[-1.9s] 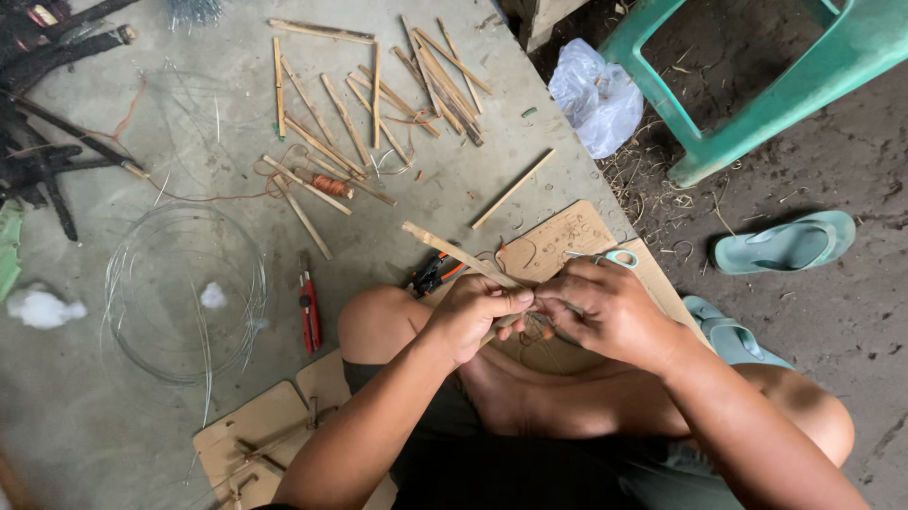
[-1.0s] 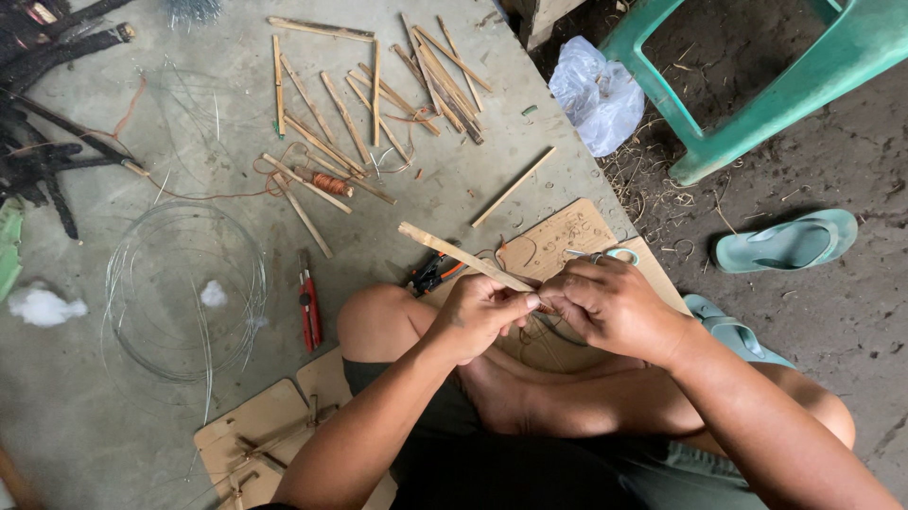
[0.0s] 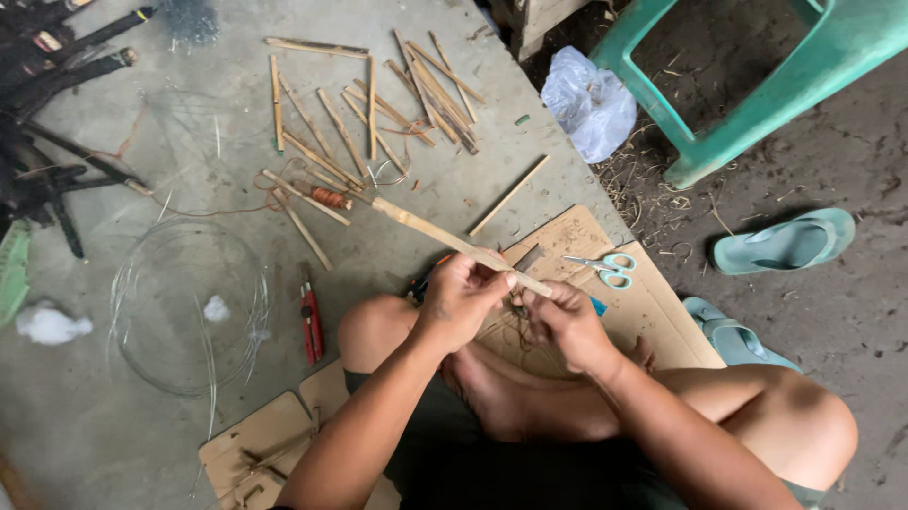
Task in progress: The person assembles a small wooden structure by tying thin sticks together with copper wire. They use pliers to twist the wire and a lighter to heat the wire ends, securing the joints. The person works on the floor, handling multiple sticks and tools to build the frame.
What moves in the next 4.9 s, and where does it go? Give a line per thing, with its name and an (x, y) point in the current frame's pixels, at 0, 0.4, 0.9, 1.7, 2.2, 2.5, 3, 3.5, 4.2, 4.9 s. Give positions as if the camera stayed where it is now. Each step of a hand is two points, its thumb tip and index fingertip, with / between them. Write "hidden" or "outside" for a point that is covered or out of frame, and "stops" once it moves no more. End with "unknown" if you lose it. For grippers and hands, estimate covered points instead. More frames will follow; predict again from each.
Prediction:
crossed pair of bamboo sticks: (480, 255) (479, 251) (500, 273) (484, 237) (486, 244) (484, 237) (492, 245) (498, 255) (474, 242) (528, 315)
copper-coloured tying wire: (514, 290) (512, 296) (544, 294) (522, 295) (522, 286) (529, 281) (524, 280) (538, 278) (508, 292) (544, 306)
left hand: (513, 277)/(508, 267) (508, 272)/(498, 256) (529, 309)/(520, 288) (516, 263)/(505, 245) (521, 274)/(512, 253) (516, 270)/(510, 252) (525, 270)/(516, 259) (522, 290)/(513, 269) (495, 270)/(482, 244) (489, 341)/(486, 340)
right hand: (530, 298)/(522, 305) (537, 323)/(528, 311) (557, 280)/(552, 276) (547, 320)/(538, 310) (527, 286)/(523, 292) (558, 299)/(547, 295) (530, 281)/(531, 284) (566, 283)/(556, 271) (533, 308)/(523, 308) (610, 300)/(575, 285)

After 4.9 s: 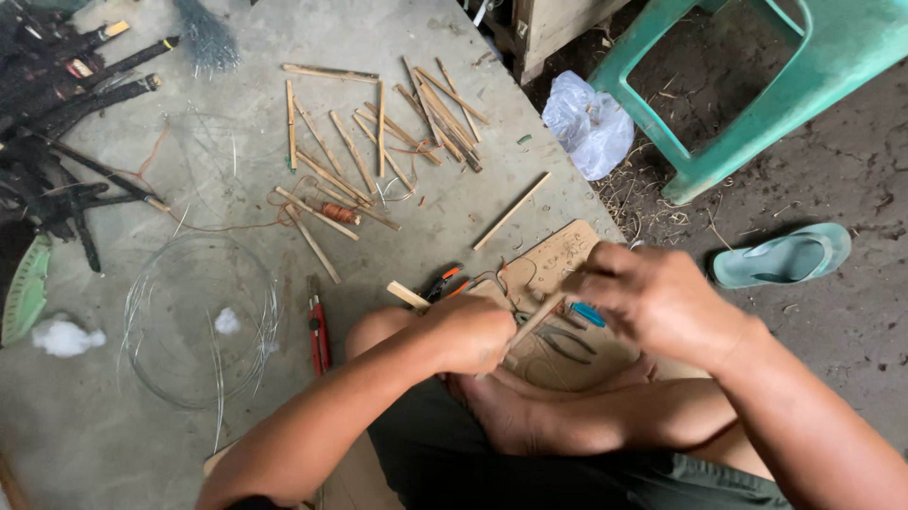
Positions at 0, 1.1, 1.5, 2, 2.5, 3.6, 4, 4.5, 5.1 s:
crossed pair of bamboo sticks: (528, 326) (451, 261) (465, 247) (501, 268) (501, 282) (498, 303) (569, 408) (445, 234) (530, 357)
copper-coloured tying wire: (539, 312) (499, 334) (505, 314) (518, 291) (528, 299) (543, 327) (545, 360) (486, 301) (534, 332)
left hand: (489, 351)/(487, 351) (449, 290)/(438, 275) (465, 281)/(457, 270) (505, 288)/(496, 279) (496, 314)/(490, 298) (465, 345)/(476, 333) (524, 439)/(519, 433) (429, 264)/(427, 268) (484, 384)/(478, 382)
right hand: (603, 305)/(568, 290) (545, 378)/(534, 374) (537, 351)/(522, 339) (526, 303)/(519, 298) (555, 300)/(547, 300) (648, 346)/(604, 334) (566, 270)/(556, 267) (525, 341)/(517, 344) (604, 314)/(553, 293)

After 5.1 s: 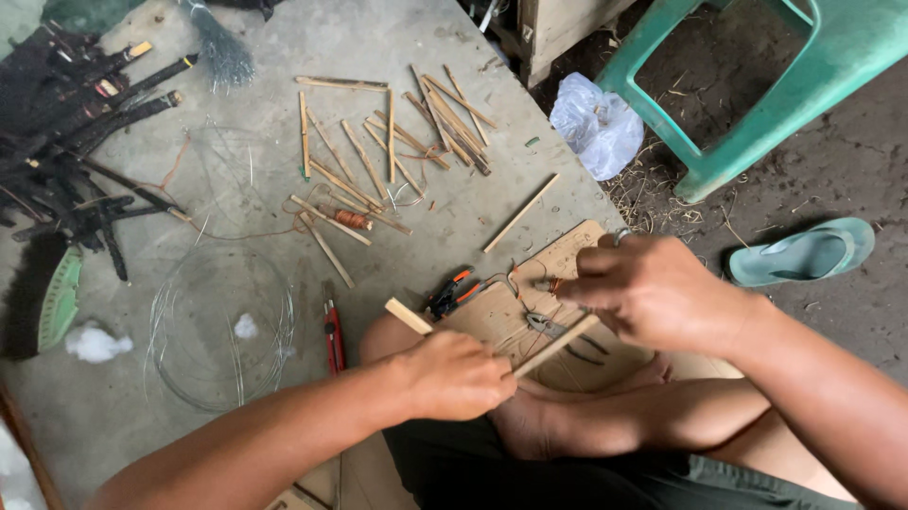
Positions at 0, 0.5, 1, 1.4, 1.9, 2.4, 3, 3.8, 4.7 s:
crossed pair of bamboo sticks: (536, 360) (546, 354) (466, 266) (516, 344) (577, 414) (462, 260) (473, 262) (481, 266) (580, 391)
copper-coloured tying wire: (536, 333) (520, 346) (499, 349) (522, 333) (541, 375) (499, 319) (512, 306) (506, 315) (534, 333)
left hand: (491, 388)/(485, 387) (496, 393)/(498, 397) (435, 302)/(451, 296) (486, 376)/(482, 368) (531, 445)/(526, 436) (457, 291)/(455, 294) (473, 295)/(471, 285) (452, 316)/(458, 311) (526, 415)/(540, 403)
right hand: (606, 312)/(553, 293) (523, 300)/(514, 299) (545, 395)/(533, 389) (589, 336)/(548, 315) (535, 309)/(530, 310) (537, 345)/(529, 347) (554, 327)/(545, 329) (565, 359)/(546, 346) (520, 249)/(512, 249)

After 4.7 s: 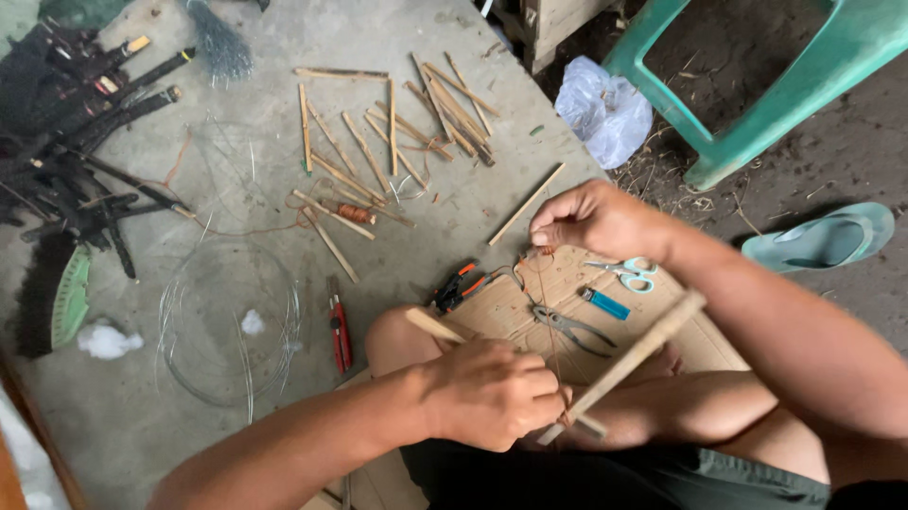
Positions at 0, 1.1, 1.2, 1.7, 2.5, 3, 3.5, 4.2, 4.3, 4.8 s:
crossed pair of bamboo sticks: (596, 391) (529, 335) (553, 372) (435, 225) (518, 260) (475, 242) (474, 243) (489, 284) (490, 272) (506, 299)
copper-coloured tying wire: (550, 329) (539, 317) (540, 327) (491, 264) (552, 257) (500, 254) (501, 256) (515, 293) (509, 279) (520, 294)
left hand: (539, 413)/(554, 402) (490, 370)/(482, 368) (497, 406)/(493, 391) (449, 253)/(458, 245) (525, 303)/(534, 289) (495, 269)/(497, 258) (496, 264)/(498, 249) (512, 310)/(511, 302) (511, 289)/(512, 279) (522, 305)/(515, 313)
right hand: (539, 242)/(531, 241) (611, 302)/(572, 288) (580, 288)/(560, 279) (524, 280)/(516, 279) (573, 219)/(571, 218) (519, 255)/(511, 254) (517, 283)/(511, 276) (531, 288)/(521, 281) (526, 281)/(518, 271) (526, 292)/(524, 294)

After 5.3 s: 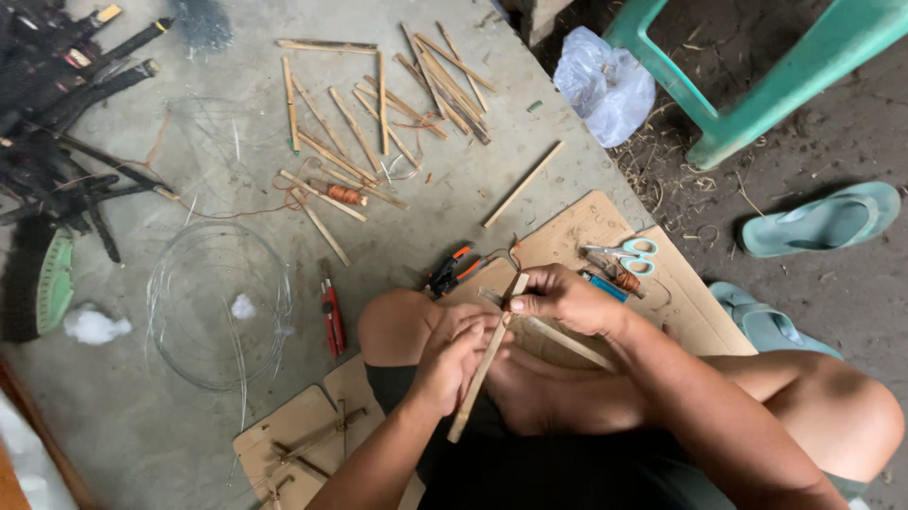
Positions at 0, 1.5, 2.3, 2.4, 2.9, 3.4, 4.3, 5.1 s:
crossed pair of bamboo sticks: (499, 336) (503, 340) (481, 385) (485, 368) (529, 392) (532, 357) (533, 345) (540, 340)
copper-coloured tying wire: (506, 315) (491, 315) (475, 347) (482, 350) (520, 377) (541, 357) (531, 336) (536, 333)
left hand: (477, 324)/(485, 310) (488, 326)/(472, 323) (469, 357)/(473, 333) (473, 354)/(478, 331) (523, 381)/(520, 360) (541, 358)/(538, 352) (528, 337)/(525, 335) (530, 328)/(524, 318)
right hand: (511, 306)/(503, 304) (509, 321)/(502, 311) (502, 372)/(484, 362) (503, 367)/(492, 360) (534, 384)/(528, 376) (555, 362)/(556, 355) (533, 328)/(538, 319) (543, 332)/(539, 334)

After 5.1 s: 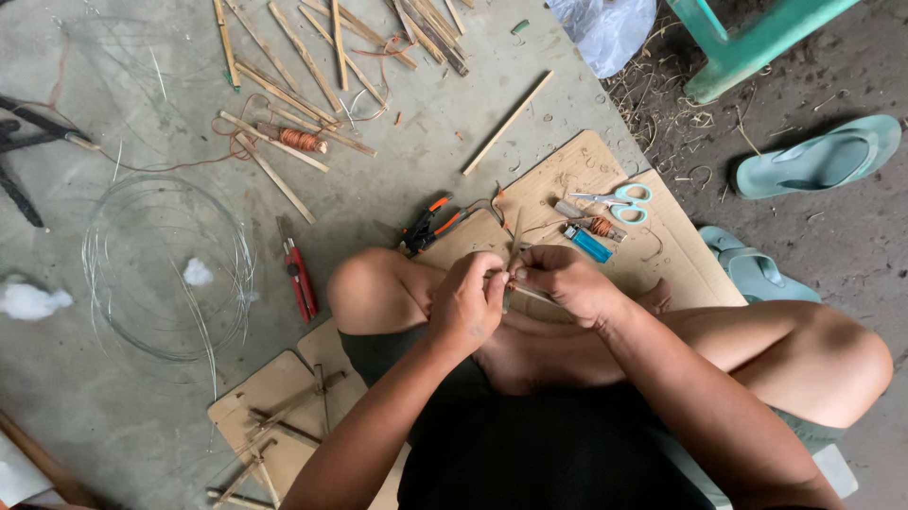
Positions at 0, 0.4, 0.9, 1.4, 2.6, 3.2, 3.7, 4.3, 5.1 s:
crossed pair of bamboo sticks: (514, 283) (514, 290) (515, 296) (521, 291) (520, 293) (502, 261) (495, 299) (513, 309) (495, 321)
copper-coloured tying wire: (509, 276) (510, 280) (517, 292) (529, 285) (521, 284) (512, 253) (506, 298) (518, 297) (497, 309)
left hand: (503, 273)/(497, 261) (516, 283)/(505, 278) (508, 291)/(501, 292) (520, 286)/(521, 287) (506, 269)/(505, 278) (507, 252)/(503, 264) (501, 288)/(521, 262) (502, 273)/(501, 277) (492, 297)/(493, 292)
right hand: (517, 273)/(513, 274) (517, 277)/(514, 279) (530, 283)/(522, 275) (538, 287)/(537, 277) (530, 281)/(543, 288) (514, 266)/(507, 255) (524, 340)/(506, 340) (526, 302)/(530, 293) (507, 312)/(508, 306)

